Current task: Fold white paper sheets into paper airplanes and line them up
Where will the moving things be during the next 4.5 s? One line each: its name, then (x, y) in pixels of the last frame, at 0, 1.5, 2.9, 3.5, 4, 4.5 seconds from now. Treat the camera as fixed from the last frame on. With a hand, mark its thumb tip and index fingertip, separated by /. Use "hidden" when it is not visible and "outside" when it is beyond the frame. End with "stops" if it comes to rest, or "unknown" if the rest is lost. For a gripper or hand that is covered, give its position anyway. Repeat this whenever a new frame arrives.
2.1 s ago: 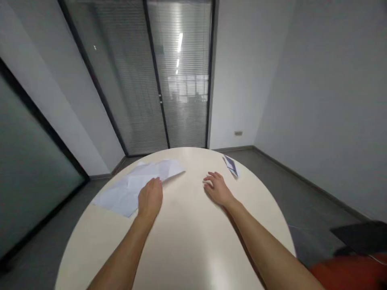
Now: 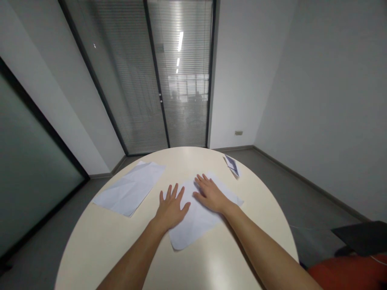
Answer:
white paper sheet: (195, 214) (189, 200) (191, 195) (192, 195) (187, 188) (186, 182)
left hand: (188, 203)/(183, 188) (176, 196)/(168, 186) (195, 203)/(194, 190) (194, 203)/(191, 189) (188, 195)/(184, 186) (194, 198)/(190, 187)
right hand: (194, 194)/(194, 179) (200, 190)/(207, 178) (205, 185)/(205, 176) (209, 183)/(212, 175) (196, 194)/(201, 180) (197, 193)/(196, 180)

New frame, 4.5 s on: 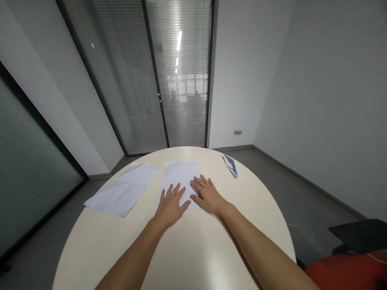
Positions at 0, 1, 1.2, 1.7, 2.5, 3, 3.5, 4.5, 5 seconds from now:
white paper sheet: (180, 184) (180, 183) (181, 183) (181, 184) (188, 187) (181, 182) stops
left hand: (188, 201)/(185, 188) (182, 199)/(179, 187) (182, 199)/(180, 187) (181, 199)/(180, 188) (188, 203)/(187, 190) (186, 205)/(185, 189) (187, 208)/(186, 191) (186, 201)/(184, 190) (184, 199)/(184, 193)
right hand: (191, 196)/(191, 182) (193, 197)/(191, 185) (189, 204)/(186, 190) (193, 197)/(192, 185) (193, 198)/(190, 186) (189, 210)/(185, 192) (189, 213)/(184, 192) (191, 199)/(185, 195) (190, 212)/(187, 202)

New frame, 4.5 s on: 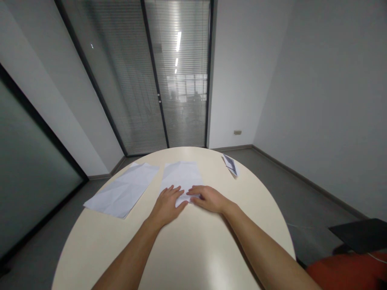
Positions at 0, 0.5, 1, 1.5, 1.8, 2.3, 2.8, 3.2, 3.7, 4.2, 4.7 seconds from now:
white paper sheet: (181, 181) (181, 182) (182, 180) (183, 181) (183, 180) (184, 181) (186, 186) (186, 187) (187, 187) (186, 190) (187, 191)
left hand: (186, 202)/(185, 191) (184, 200)/(184, 194) (186, 202)/(186, 196) (180, 196)/(182, 195) (177, 194)/(178, 197) (175, 190)/(176, 191) (172, 186)/(172, 187) (169, 185)/(169, 185) (169, 187)/(167, 182) (168, 186)/(165, 179) (172, 193)/(165, 177)
right hand: (192, 200)/(186, 195) (191, 213)/(188, 203) (193, 197)/(191, 199) (197, 192)/(196, 194) (198, 185)/(197, 188) (200, 182)/(204, 189) (203, 179)/(205, 186) (204, 178)/(207, 184) (205, 176)/(208, 182) (205, 178)/(205, 175) (203, 184)/(204, 174)

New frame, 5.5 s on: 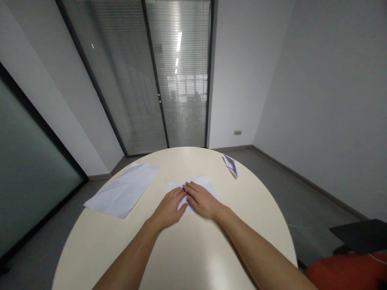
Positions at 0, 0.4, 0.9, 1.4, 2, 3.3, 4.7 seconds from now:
left hand: (185, 204)/(190, 193) (187, 204)/(185, 191) (188, 204)/(186, 189) (183, 199)/(177, 187) (189, 212)/(189, 193) (185, 201)/(180, 188) (188, 205)/(187, 192)
right hand: (188, 198)/(184, 187) (197, 192)/(199, 181) (189, 201)/(188, 188) (190, 203)/(190, 186) (193, 194)/(193, 184) (193, 197)/(190, 187) (191, 198)/(192, 185)

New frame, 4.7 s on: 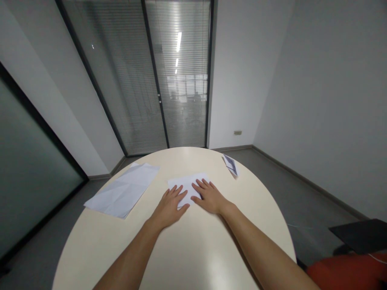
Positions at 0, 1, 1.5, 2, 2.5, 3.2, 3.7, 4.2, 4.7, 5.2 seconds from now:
white paper sheet: (189, 188) (187, 184) (187, 183) (187, 183) (186, 182) (189, 179) (190, 179) (191, 179) (188, 181) (186, 177)
left hand: (188, 205)/(188, 192) (185, 198)/(185, 192) (182, 194)/(184, 194) (183, 197)/(185, 194) (175, 194)/(184, 187) (171, 189)/(178, 183) (171, 186)/(174, 182) (171, 186)/(172, 183) (170, 185)/(165, 180) (166, 184)/(166, 179)
right hand: (191, 198)/(193, 184) (190, 199)/(186, 193) (193, 196)/(188, 193) (197, 192)/(192, 192) (202, 187)/(195, 185) (201, 180)/(200, 177) (202, 176)/(201, 178) (203, 175)/(203, 178) (206, 173)/(206, 172) (206, 175)/(204, 173)

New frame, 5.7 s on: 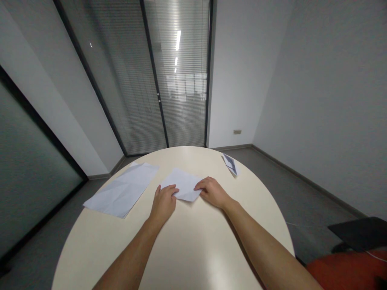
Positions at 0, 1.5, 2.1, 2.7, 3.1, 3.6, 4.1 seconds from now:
left hand: (171, 196)/(180, 191) (178, 196)/(184, 192) (186, 200)/(191, 192) (190, 208)/(198, 199) stops
right hand: (202, 191)/(193, 191) (202, 185)/(201, 187) (191, 199)/(188, 186) (196, 195)/(192, 184) (201, 189)/(200, 179) (195, 195)/(198, 181) (203, 186)/(204, 179)

